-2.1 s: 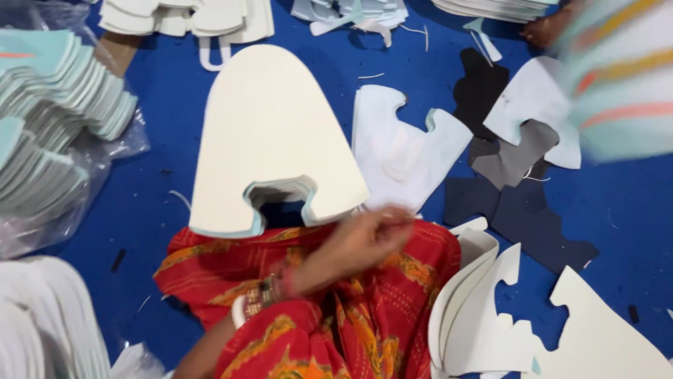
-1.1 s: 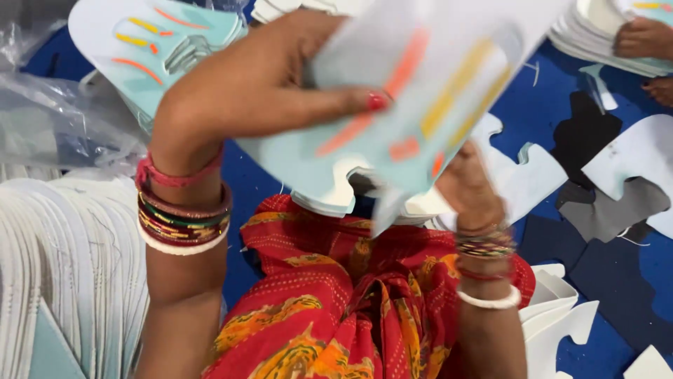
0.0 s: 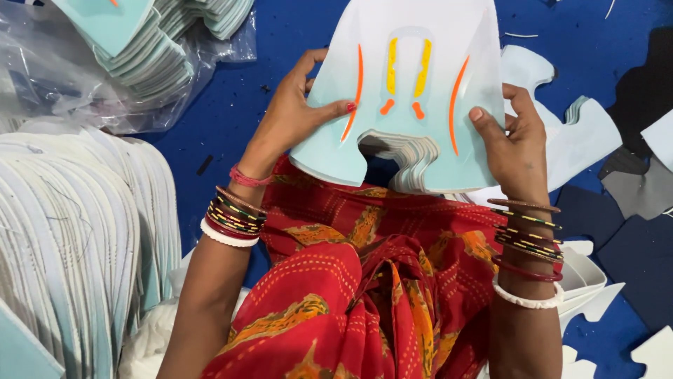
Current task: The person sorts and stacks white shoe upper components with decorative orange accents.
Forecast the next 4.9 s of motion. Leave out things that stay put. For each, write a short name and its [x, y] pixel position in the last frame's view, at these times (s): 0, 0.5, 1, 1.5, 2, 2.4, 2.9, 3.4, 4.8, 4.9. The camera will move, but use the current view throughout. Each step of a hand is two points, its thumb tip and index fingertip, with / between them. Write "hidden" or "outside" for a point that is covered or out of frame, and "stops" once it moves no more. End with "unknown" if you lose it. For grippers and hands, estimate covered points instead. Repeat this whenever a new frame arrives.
left hand: [355, 106]/[339, 60] [355, 108]/[337, 60] [355, 108]/[336, 61] [350, 105]/[331, 59] [340, 137]/[327, 67] [335, 136]/[336, 118] [334, 133]/[337, 116] [340, 134]/[338, 111] [398, 135]/[360, 52] [402, 135]/[360, 48]
right hand: [472, 111]/[488, 91] [452, 135]/[488, 91] [448, 137]/[489, 82] [453, 140]/[492, 91] [425, 106]/[459, 56] [406, 113]/[437, 65] [404, 114]/[435, 66] [405, 115]/[437, 67] [389, 96]/[381, 48] [415, 46]/[407, 3]

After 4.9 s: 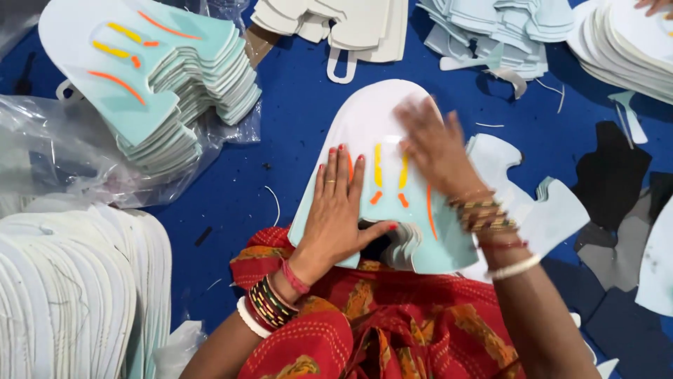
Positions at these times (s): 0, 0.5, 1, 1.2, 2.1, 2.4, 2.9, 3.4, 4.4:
cream arch-shaped lining piece: hidden hidden outside outside [608, 259] [448, 144] [395, 165] [378, 164] [378, 164]
left hand: [394, 224]/[357, 153] [397, 225]/[364, 155] [396, 216]/[370, 157] [399, 216]/[371, 156] outside/[534, 277] [371, 200]/[367, 160] [341, 171]/[330, 146] [433, 268]/[441, 254] [488, 173]/[499, 148]
right hand: [403, 147]/[396, 115] [381, 116]/[374, 88] [612, 297]/[621, 269] outside outside/[578, 367] [535, 229]/[568, 188] [466, 214]/[480, 199] [456, 266]/[468, 260] [485, 248]/[489, 252]

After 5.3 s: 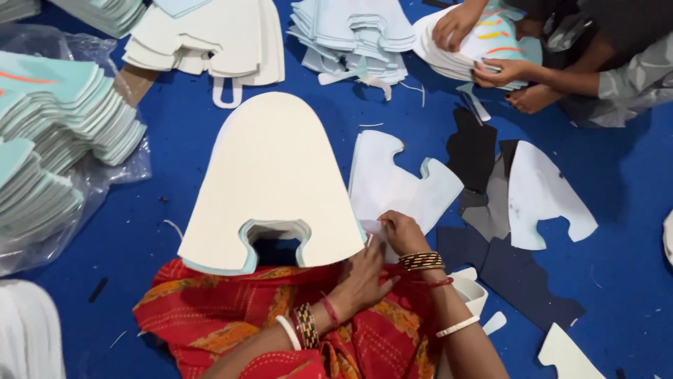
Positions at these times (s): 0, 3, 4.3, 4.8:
white and mint shoe upper with orange accents: [400, 195] hidden [167, 138] [257, 157]
bundle of cream lining pieces: [210, 40] outside [505, 162] [482, 173]
right hand: [386, 222]/[382, 219] outside [501, 205]/[533, 219] [321, 288]/[388, 183]

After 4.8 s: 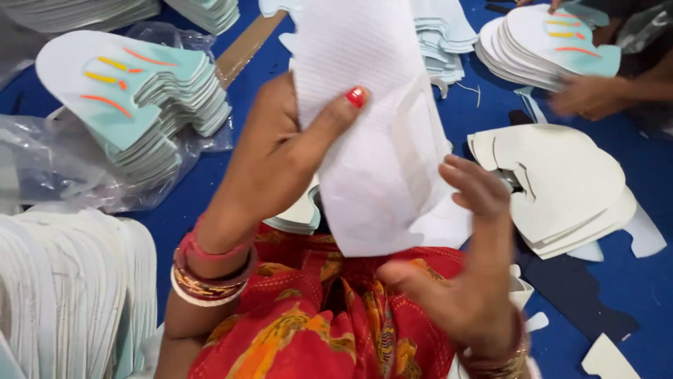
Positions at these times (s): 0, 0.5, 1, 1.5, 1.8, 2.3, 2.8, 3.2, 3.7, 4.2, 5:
white and mint shoe upper with orange accents: [373, 132] [368, 116] [342, 140] [335, 150] [332, 149] [331, 138] [332, 144] [332, 146] [331, 146] [331, 146] [339, 152]
left hand: [358, 93]/[369, 91] [336, 184]/[333, 75] [284, 162]/[286, 128] [287, 162]/[277, 122] [287, 156]/[275, 117] [282, 151]/[275, 121] [296, 169]/[281, 130] [296, 168]/[282, 131] [295, 168]/[279, 128] [296, 168]/[280, 128] [290, 201]/[289, 155]
right hand: [384, 256]/[447, 171] [411, 217]/[452, 179] [426, 145]/[424, 132] [406, 157]/[405, 149] [389, 155]/[388, 146] [378, 164]/[392, 134] [378, 167]/[392, 142] [375, 169]/[388, 143] [373, 172]/[386, 142] [369, 175]/[386, 144] [354, 157]/[359, 127]

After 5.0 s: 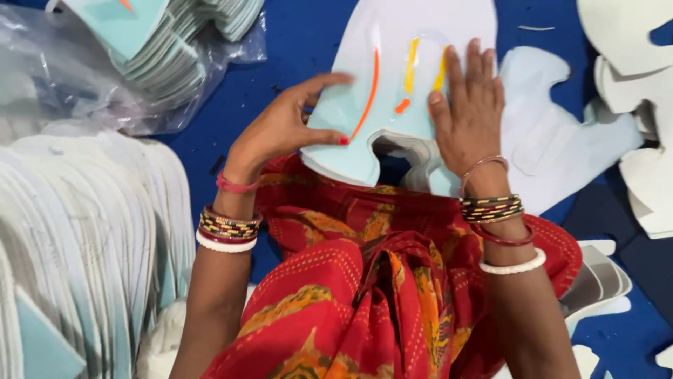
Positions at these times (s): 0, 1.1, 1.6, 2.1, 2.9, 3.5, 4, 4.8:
white and mint shoe upper with orange accents: [415, 84] [390, 109] stops
cream arch-shaped lining piece: hidden outside outside outside outside [400, 65] [379, 57] [379, 57]
left hand: [344, 147]/[348, 83] [416, 81]/[373, 8] [424, 109]/[368, 28] [414, 138]/[364, 35] [419, 60]/[442, 6] [319, 99]/[317, 74] [451, 250]/[467, 237] [456, 229]/[450, 188]
right hand: [435, 93]/[449, 49] [436, 62]/[486, 16] outside [577, 94]/[648, 96] [491, 146]/[516, 127] [478, 133]/[502, 108] [466, 177]/[482, 173] [508, 162]/[505, 151]

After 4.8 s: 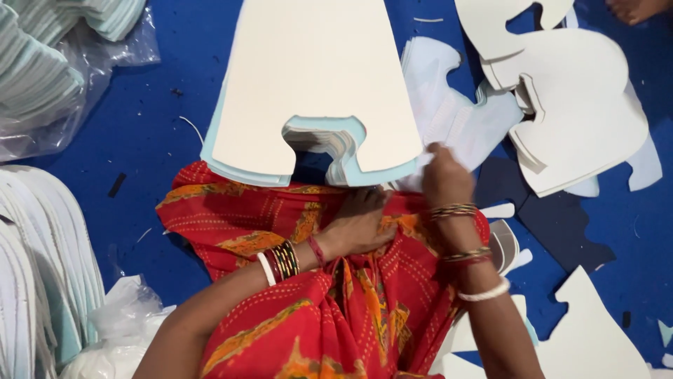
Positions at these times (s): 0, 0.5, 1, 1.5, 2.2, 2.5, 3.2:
stack of pale blue-white shoe uppers: [454, 116] [454, 116] [454, 116] [454, 116] [450, 123] [448, 146] [447, 140]
white and mint shoe upper with orange accents: [454, 114] [454, 114] [454, 114] [445, 115] [448, 123] [449, 145] [447, 139]
left hand: [396, 228]/[386, 189] [391, 216]/[383, 189] [409, 195]/[403, 181] [398, 192]/[390, 182] [450, 179]/[457, 152] [437, 204]/[436, 183] [423, 209]/[424, 192]
right hand: [434, 161]/[430, 150] [392, 178]/[406, 154] [408, 185]/[413, 160] [400, 181]/[403, 168] [461, 167]/[467, 146] [445, 209]/[447, 178] [434, 217]/[435, 204]

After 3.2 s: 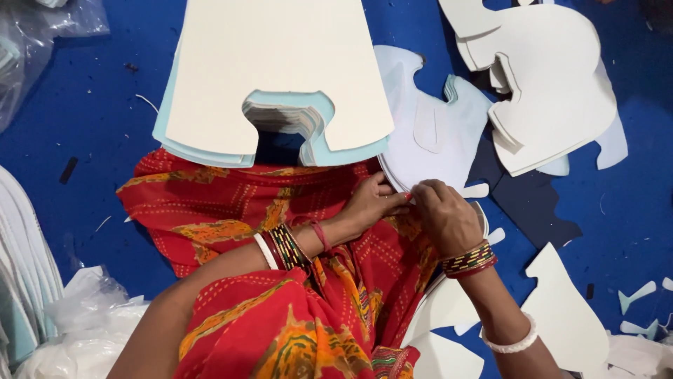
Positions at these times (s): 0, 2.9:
stack of pale blue-white shoe uppers: [429, 124] [486, 238]
white and mint shoe upper with orange accents: [429, 122] [594, 93]
left hand: [406, 195]/[407, 178] [540, 345]/[602, 72]
right hand: [417, 203]/[418, 189] outside

